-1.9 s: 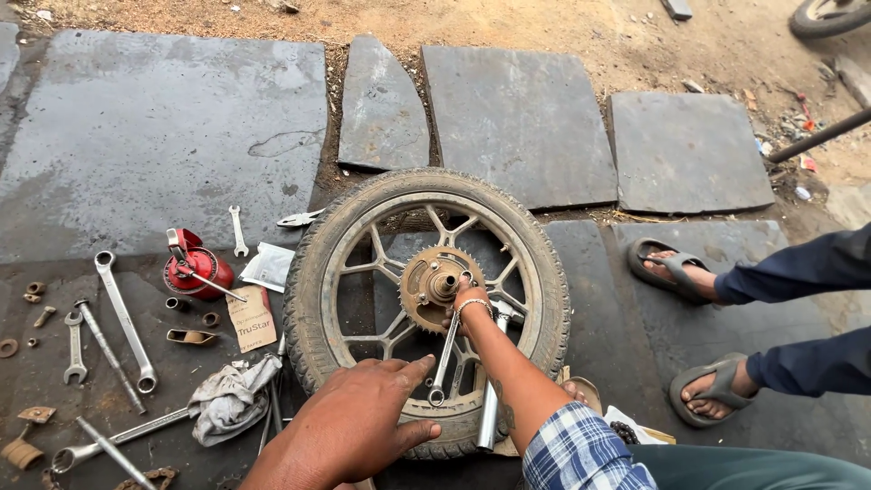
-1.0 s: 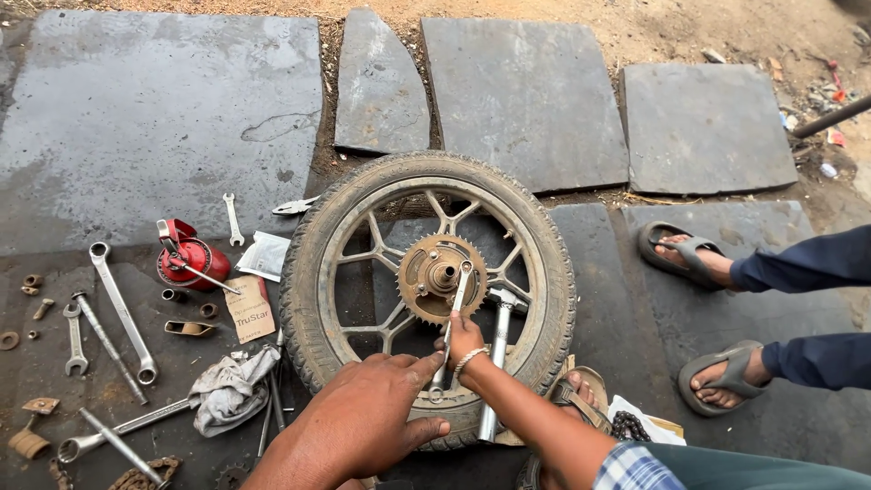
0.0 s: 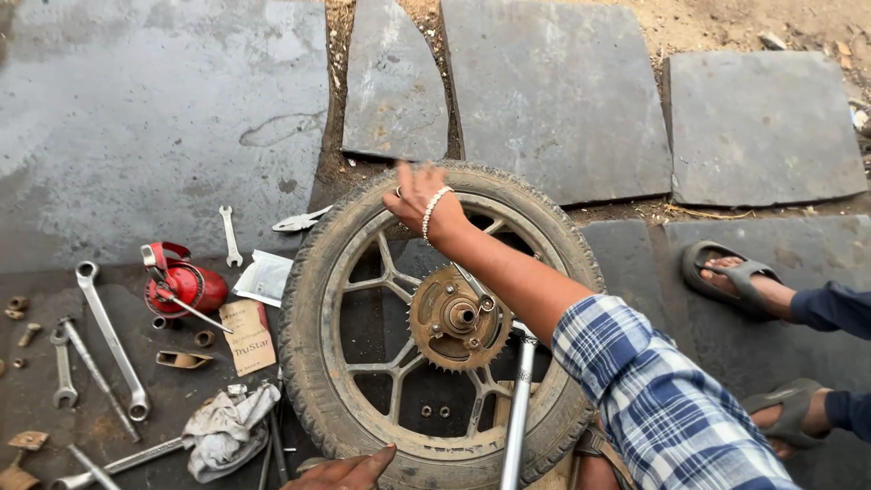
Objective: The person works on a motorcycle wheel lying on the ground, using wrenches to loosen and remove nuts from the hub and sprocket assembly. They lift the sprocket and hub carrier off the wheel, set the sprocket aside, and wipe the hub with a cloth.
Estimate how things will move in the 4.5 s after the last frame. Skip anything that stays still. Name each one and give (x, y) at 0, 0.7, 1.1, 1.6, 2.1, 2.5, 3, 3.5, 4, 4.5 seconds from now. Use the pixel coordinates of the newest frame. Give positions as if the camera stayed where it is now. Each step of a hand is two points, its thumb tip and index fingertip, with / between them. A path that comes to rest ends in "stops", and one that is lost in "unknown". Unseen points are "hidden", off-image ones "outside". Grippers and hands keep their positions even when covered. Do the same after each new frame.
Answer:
long silver ring spanner: (442, 249) (410, 296) (409, 295) (396, 307) (440, 395) (471, 406) (498, 378) (441, 347) (516, 362) (541, 313)
left hand: (379, 480)/(385, 452) outside/(390, 442) outside/(379, 444) outside/(382, 441) (388, 470)/(366, 454) (411, 433)/(407, 377) outside/(398, 445) outside/(407, 427) outside/(405, 436) (405, 487)/(386, 440)
right hand: (403, 196)/(397, 188) (354, 311)/(364, 294) (393, 299)/(393, 291) (370, 317)/(378, 314) (481, 383)/(502, 400) (450, 373)/(450, 396) (490, 321)/(484, 349) (470, 301)/(450, 318) (493, 311)/(495, 338) (507, 299)/(524, 311)

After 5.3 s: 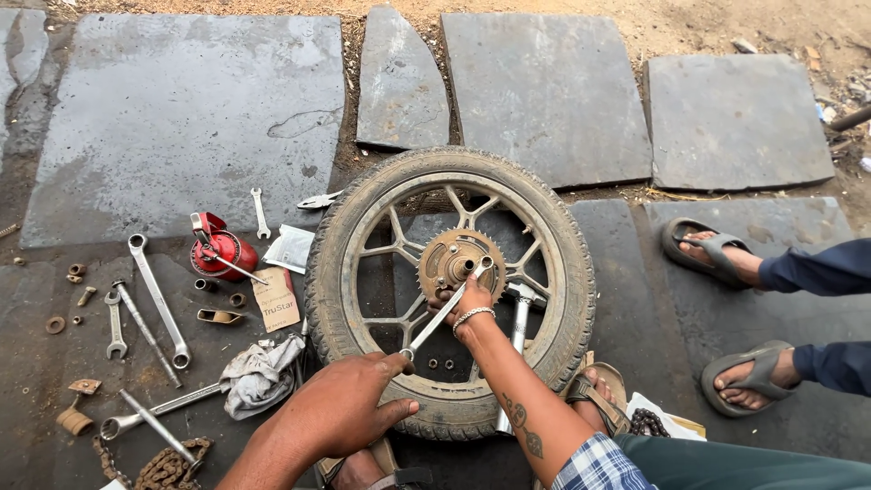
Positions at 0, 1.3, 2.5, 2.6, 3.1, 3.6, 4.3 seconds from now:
long silver ring spanner: (446, 310) (539, 289) (518, 220) (520, 217) (493, 326) (439, 306) (521, 238)
left hand: (412, 410)/(399, 367) (410, 409)/(401, 362) (413, 403)/(403, 364) (414, 403)/(404, 360) (426, 399)/(415, 354) (431, 394)/(422, 343) (423, 411)/(409, 376)
right hand: (477, 274)/(457, 287) (507, 272)/(530, 294) (483, 261)/(496, 237) (482, 265)/(498, 243) (489, 277)/(483, 289) (463, 272)/(444, 284) (510, 265)/(530, 237)

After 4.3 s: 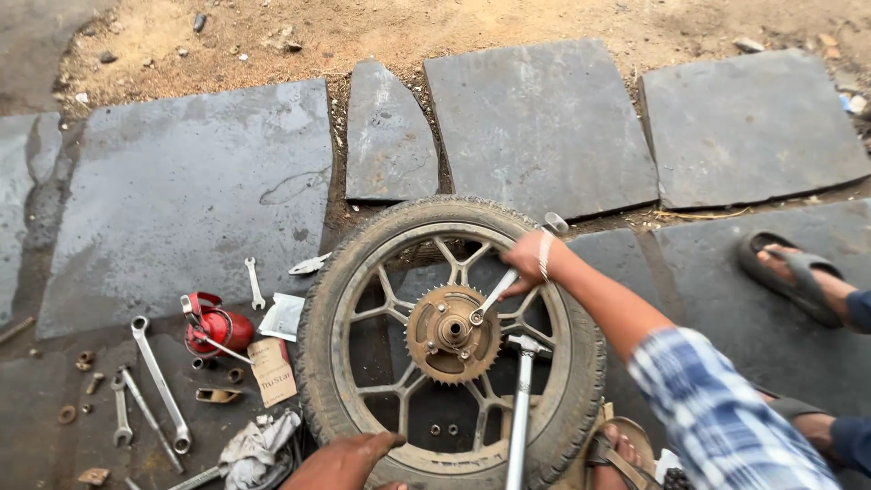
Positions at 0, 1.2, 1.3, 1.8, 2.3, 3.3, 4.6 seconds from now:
long silver ring spanner: (514, 271) (489, 383) (479, 378) (528, 264) (522, 441) (504, 432) (545, 451)
small steel hex nut: (476, 317) (485, 306) (486, 305) hidden hidden (462, 371) hidden
small steel hex nut: (464, 355) (464, 355) (464, 355) (464, 355) (447, 353) (440, 368) hidden
left hand: (404, 483)/(395, 441) (406, 481)/(397, 424) (404, 482)/(395, 422) (414, 486)/(404, 431) (437, 395)/(433, 372) (446, 366)/(451, 380) (426, 422)/(427, 404)
right hand: (505, 301)/(525, 268) (478, 300)/(476, 320) (483, 298)/(478, 318) (488, 313)/(501, 299) (493, 362)/(496, 384) (467, 370)/(469, 385) (502, 377)/(503, 397)

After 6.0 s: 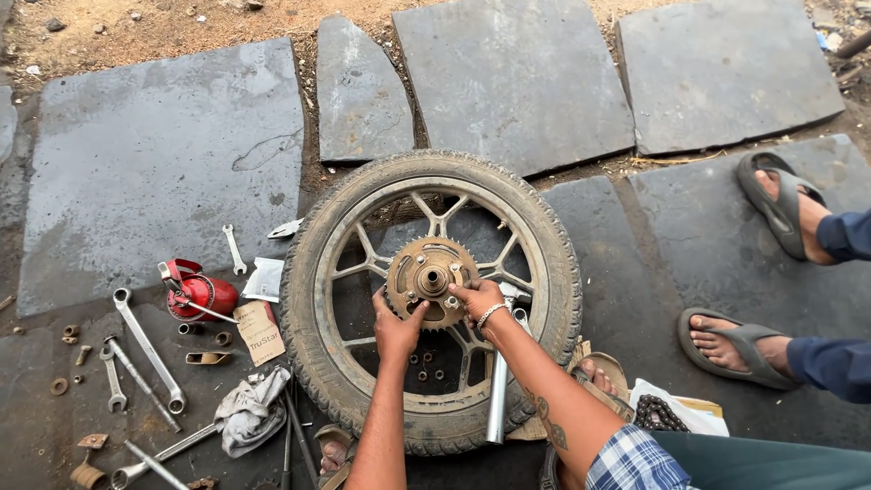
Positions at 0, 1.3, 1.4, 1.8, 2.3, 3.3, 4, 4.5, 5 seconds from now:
curved metal lock plate: (460, 286) (461, 292) (466, 316) (441, 368) (450, 375) stops
curved metal lock plate: (410, 278) (410, 278) (410, 278) (410, 278) (410, 278) (403, 274) (405, 269) (406, 272) (421, 362)
left hand: (429, 304)/(382, 287) (424, 307)/(401, 293) (425, 308)/(404, 294) (423, 311)/(405, 297) (420, 305)/(403, 295) (424, 303)/(404, 294) (422, 300)/(399, 289) (423, 301)/(404, 294) (420, 403)/(401, 365)
right hand: (450, 285)/(457, 296) (466, 283)/(472, 297) (465, 321)/(472, 335) (437, 374)/(458, 369) (432, 247)/(434, 241) (432, 256)/(434, 249) (430, 251)/(433, 245) (423, 249)/(424, 244) (428, 357)/(431, 347)

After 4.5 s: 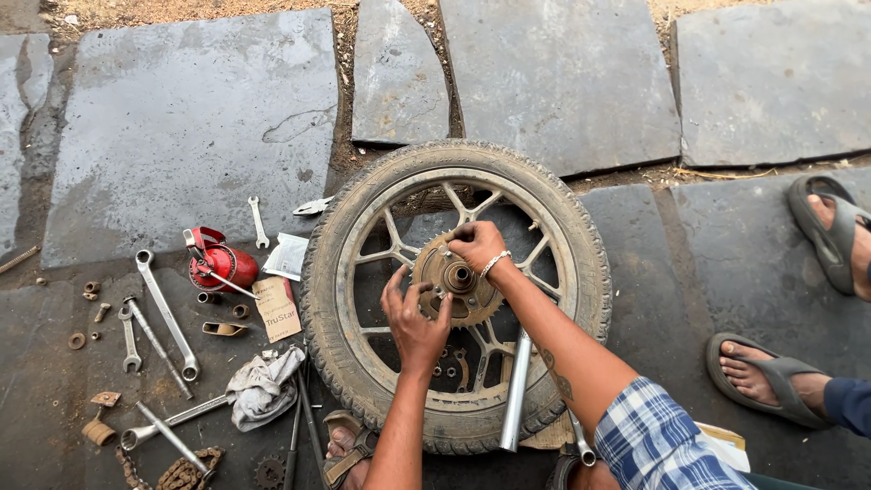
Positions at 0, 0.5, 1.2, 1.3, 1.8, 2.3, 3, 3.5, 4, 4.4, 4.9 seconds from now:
rusty toothed sprocket: (457, 279) (457, 279) (470, 290) (462, 288) (460, 288) (461, 290) (496, 292) (445, 374) (425, 377) (375, 383) (366, 377)
round hub carrier with axle sleeve: (460, 276) (460, 276) (471, 289) (463, 287) (460, 286) (462, 289) (487, 294) (426, 391) (404, 390) (376, 381) (362, 371)
curved metal lock plate: (435, 269) (440, 361) (460, 366) stops
left hand: (448, 300)/(428, 290) (433, 401)/(417, 360) (463, 287)/(431, 284) (457, 287)/(422, 283) (457, 294)/(426, 290) (451, 295)/(428, 290) (475, 292)/(457, 273) outside/(388, 342) outside/(336, 331) (414, 458)/(371, 309) (401, 432)/(341, 300)
right hand: (452, 245)/(453, 239) (447, 357)/(450, 346) (487, 315)/(516, 331) (495, 285)/(519, 295) (463, 277)/(500, 271) (480, 272)/(505, 269) (518, 276)/(492, 279) (475, 350)/(434, 347) (529, 313)/(487, 321) (507, 318)/(524, 328) (545, 385)/(580, 383)

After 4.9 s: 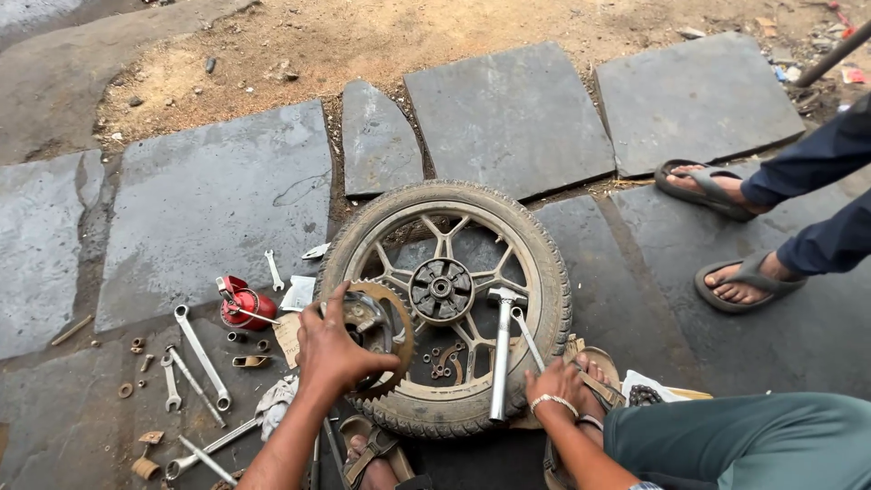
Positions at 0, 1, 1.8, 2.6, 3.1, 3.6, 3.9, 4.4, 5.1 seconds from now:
long silver ring spanner: (538, 359) (445, 265) (440, 262) (437, 322) (421, 379) (513, 348) (509, 359) hidden hidden
rusty toothed sprocket: (365, 339) (387, 318) (400, 324) (366, 290) (373, 292) (373, 291) (371, 299) (403, 351) (414, 357)
round hub carrier with axle sleeve: (361, 331) (386, 311) (400, 320) (363, 313) (368, 315) (363, 322) (363, 328) (370, 364) (366, 362)
left hand: (393, 373)/(341, 281) (418, 358)/(356, 246) (426, 371)/(370, 258) (335, 284)/(364, 285) (313, 288)/(382, 292) (319, 295)/(375, 292) (308, 304)/(375, 294) (343, 335)/(393, 332) (341, 336)/(392, 337)
right hand: (526, 369)/(556, 365) (475, 310)/(471, 307) (467, 306)/(470, 307) (463, 343)/(467, 347) (456, 364)/(467, 363) (506, 320)/(499, 337) (516, 362)/(530, 374) (438, 404)/(412, 288) (422, 387)/(416, 268)

